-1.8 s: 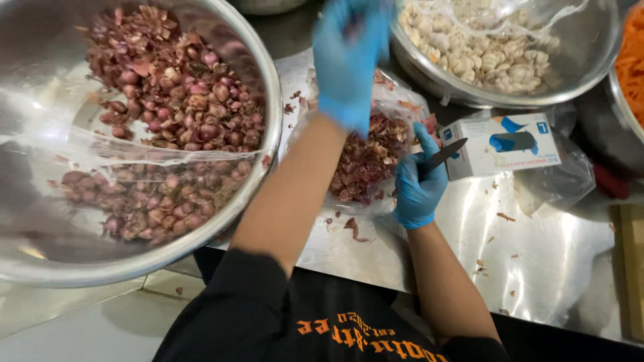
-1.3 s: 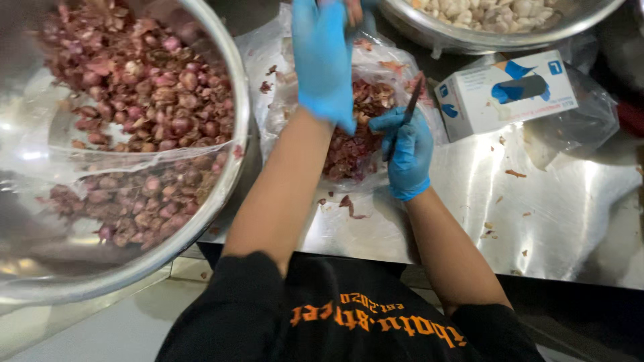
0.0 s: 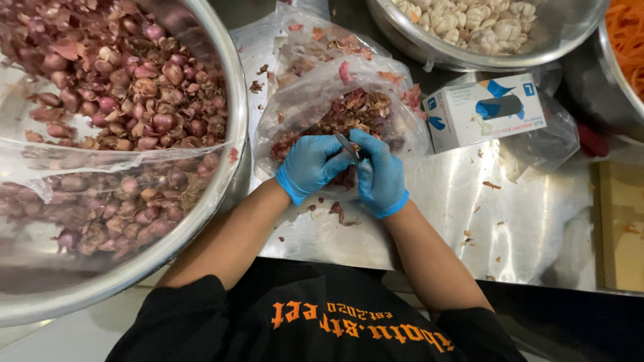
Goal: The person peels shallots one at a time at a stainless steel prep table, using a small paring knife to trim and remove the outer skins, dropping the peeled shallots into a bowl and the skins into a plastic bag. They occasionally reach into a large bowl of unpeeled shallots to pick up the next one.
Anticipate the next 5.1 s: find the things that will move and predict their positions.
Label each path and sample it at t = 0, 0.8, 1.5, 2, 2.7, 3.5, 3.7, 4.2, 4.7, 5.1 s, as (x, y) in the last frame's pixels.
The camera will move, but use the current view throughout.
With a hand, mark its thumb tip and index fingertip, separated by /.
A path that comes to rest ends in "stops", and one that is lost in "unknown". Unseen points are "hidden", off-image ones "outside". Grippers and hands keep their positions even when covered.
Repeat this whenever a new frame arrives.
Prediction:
paring knife with dark handle: (356, 157) (369, 147) (375, 142) (372, 143) (347, 140) (352, 138) (351, 136) (348, 136) (357, 139) (351, 141)
small pinkish shallot: (353, 150) (355, 152) (362, 131) (355, 133) (340, 120) (343, 119) (342, 116) (339, 123) (344, 121) (338, 119)
left hand: (352, 157)/(354, 154) (357, 160)/(361, 149) (352, 133)/(356, 119) (353, 141)/(353, 128) (332, 119)/(342, 123) (337, 122)/(346, 121) (335, 120)/(344, 120) (333, 125)/(345, 119) (334, 126)/(350, 120) (339, 125)/(350, 109)
right hand: (360, 160)/(358, 136) (383, 139)/(359, 143) (392, 122)/(363, 133) (387, 122)/(357, 136) (356, 152)/(360, 107) (354, 150)/(356, 109) (353, 147)/(355, 109) (355, 145)/(351, 116) (357, 148)/(357, 111) (353, 151)/(350, 115)

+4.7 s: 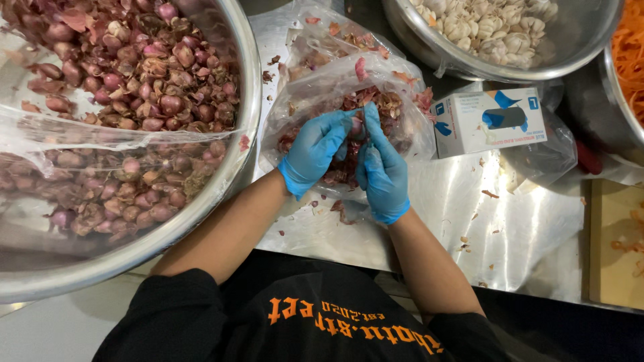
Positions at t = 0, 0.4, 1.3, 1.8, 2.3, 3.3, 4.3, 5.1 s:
left hand: (345, 127)/(361, 123) (351, 126)/(364, 112) (356, 123)/(360, 120) (351, 111)/(359, 101) (358, 129)/(361, 117) (351, 121)/(362, 109) (356, 131)/(360, 125) (356, 132)/(358, 121)
right hand: (366, 152)/(370, 114) (362, 154)/(362, 118) (374, 146)/(367, 119) (376, 144)/(387, 106) (369, 155)/(372, 114) (378, 144)/(373, 115) (368, 157)/(371, 112) (362, 155)/(364, 119)

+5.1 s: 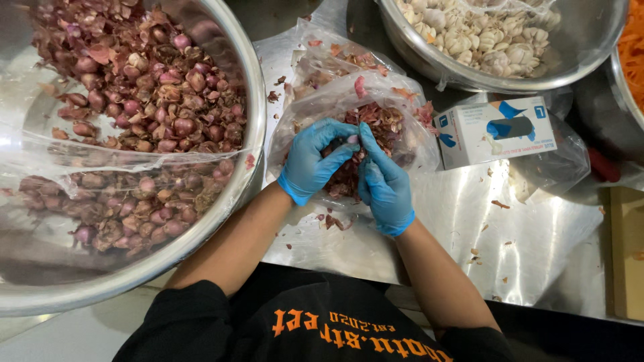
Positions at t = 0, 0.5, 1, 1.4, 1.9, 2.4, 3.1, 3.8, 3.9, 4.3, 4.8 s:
paring knife with dark handle: (366, 161) (369, 157) (367, 156) (377, 159) (385, 159) (387, 156) (371, 165) (380, 151) (380, 148) (379, 163) hidden
small pinkish shallot: (353, 140) (355, 139) (355, 141) (354, 135) (356, 138) (352, 134) (364, 162) hidden hidden hidden hidden
small reddish-purple shallot: hidden hidden hidden hidden hidden hidden hidden hidden hidden (389, 95) (344, 140)
left hand: (356, 145)/(357, 133) (356, 149)/(361, 129) (354, 151)/(360, 132) (354, 138)/(362, 123) (357, 143)/(361, 130) (351, 141)/(352, 125) (359, 169)/(365, 154) outside outside (393, 101)/(397, 68) (346, 150)/(347, 121)
right hand: (364, 166)/(364, 131) (369, 170)/(370, 126) (371, 161)/(367, 130) (384, 149)/(371, 128) (394, 146)/(381, 125) (376, 163)/(392, 114) (372, 171)/(370, 151) (377, 152)/(376, 137) (377, 153)/(376, 138) (388, 145)/(377, 135) (376, 169)/(381, 130)

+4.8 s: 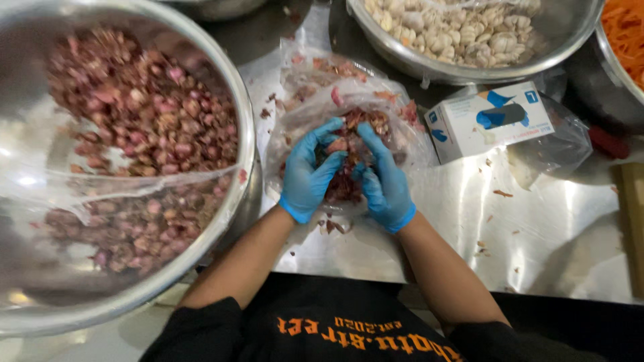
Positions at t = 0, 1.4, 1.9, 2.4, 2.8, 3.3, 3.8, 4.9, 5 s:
paring knife with dark handle: hidden (357, 170) (367, 166) (377, 163) (382, 168) (357, 161) (358, 161) stops
small reddish-purple shallot: (337, 146) (357, 169) (358, 171) (360, 162) (359, 161) (344, 142) stops
left hand: (340, 155)/(338, 128) (348, 175)/(356, 166) (356, 180)/(363, 165) (357, 175)/(357, 143) (356, 163)/(367, 156) (333, 145)/(345, 134) (342, 154)/(347, 140) (338, 151)/(342, 129) (339, 151)/(343, 133)
right hand: (368, 170)/(369, 133) (362, 175)/(360, 157) (372, 168)/(368, 164) (383, 156)/(371, 159) (396, 156)/(375, 160) (366, 169)/(369, 131) (364, 172)/(355, 138) (365, 162)/(358, 129) (360, 169)/(358, 126)

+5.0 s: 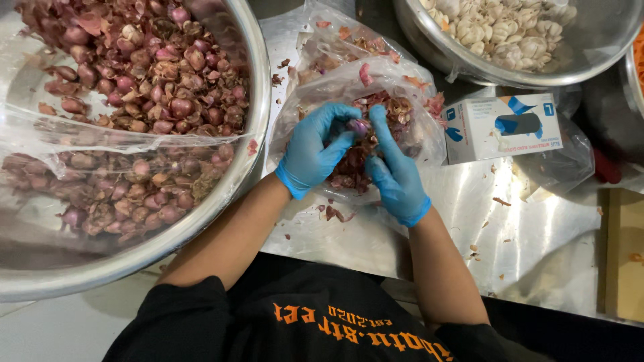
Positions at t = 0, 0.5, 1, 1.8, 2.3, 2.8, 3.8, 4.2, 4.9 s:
paring knife with dark handle: (376, 149) (373, 152) (370, 153) (376, 164) (374, 153) (367, 149) (371, 149) (371, 147) (373, 158)
left hand: (353, 135)/(360, 116) (352, 139)/(359, 120) (347, 139)/(345, 115) (351, 133)/(358, 117) (354, 139)/(361, 114) (356, 145)/(361, 118) (353, 143)/(361, 122) (354, 141)/(359, 126) (349, 131)/(349, 114)
right hand: (372, 158)/(377, 112) (372, 163)/(370, 123) (372, 159)/(365, 127) (388, 156)/(363, 132) (373, 163)/(385, 112) (375, 163)/(368, 129) (373, 163)/(376, 115) (373, 158)/(370, 121) (378, 151)/(366, 140)

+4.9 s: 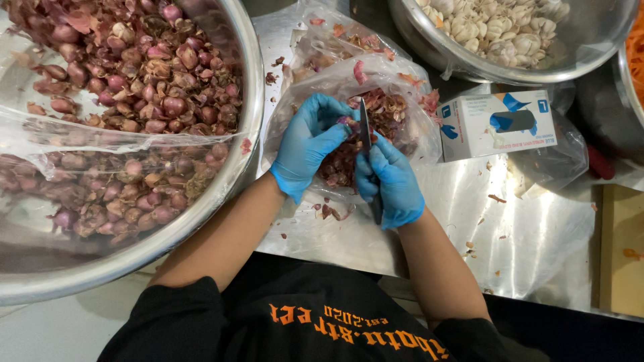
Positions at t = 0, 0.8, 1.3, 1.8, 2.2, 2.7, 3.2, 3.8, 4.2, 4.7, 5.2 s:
paring knife with dark handle: (368, 156) (370, 154) (373, 153) (402, 151) (399, 152) (402, 150) (403, 149) (398, 159) (394, 149) (354, 153) (353, 149)
small reddish-purple shallot: (346, 125) (353, 126) (352, 132) (364, 148) (363, 142) (368, 150) (366, 137) (366, 145) (358, 154) (354, 134) (346, 139)
left hand: (344, 129)/(344, 112) (346, 137)/(354, 115) (355, 141)/(355, 117) (361, 159)/(369, 136) (359, 153)/(366, 132) (369, 158)/(376, 134) (359, 140)/(367, 121) (363, 148)/(369, 141) (357, 145)/(360, 149) (346, 127)/(354, 123) (345, 131)/(350, 131)
right hand: (373, 149)/(361, 137) (364, 159)/(377, 107) (377, 159)/(377, 114) (387, 147)/(381, 147) (383, 148)/(381, 135) (381, 146)/(379, 145) (382, 142)/(374, 133) (380, 152)/(380, 143) (375, 147)/(373, 141) (357, 160)/(372, 116) (356, 156)/(362, 123)

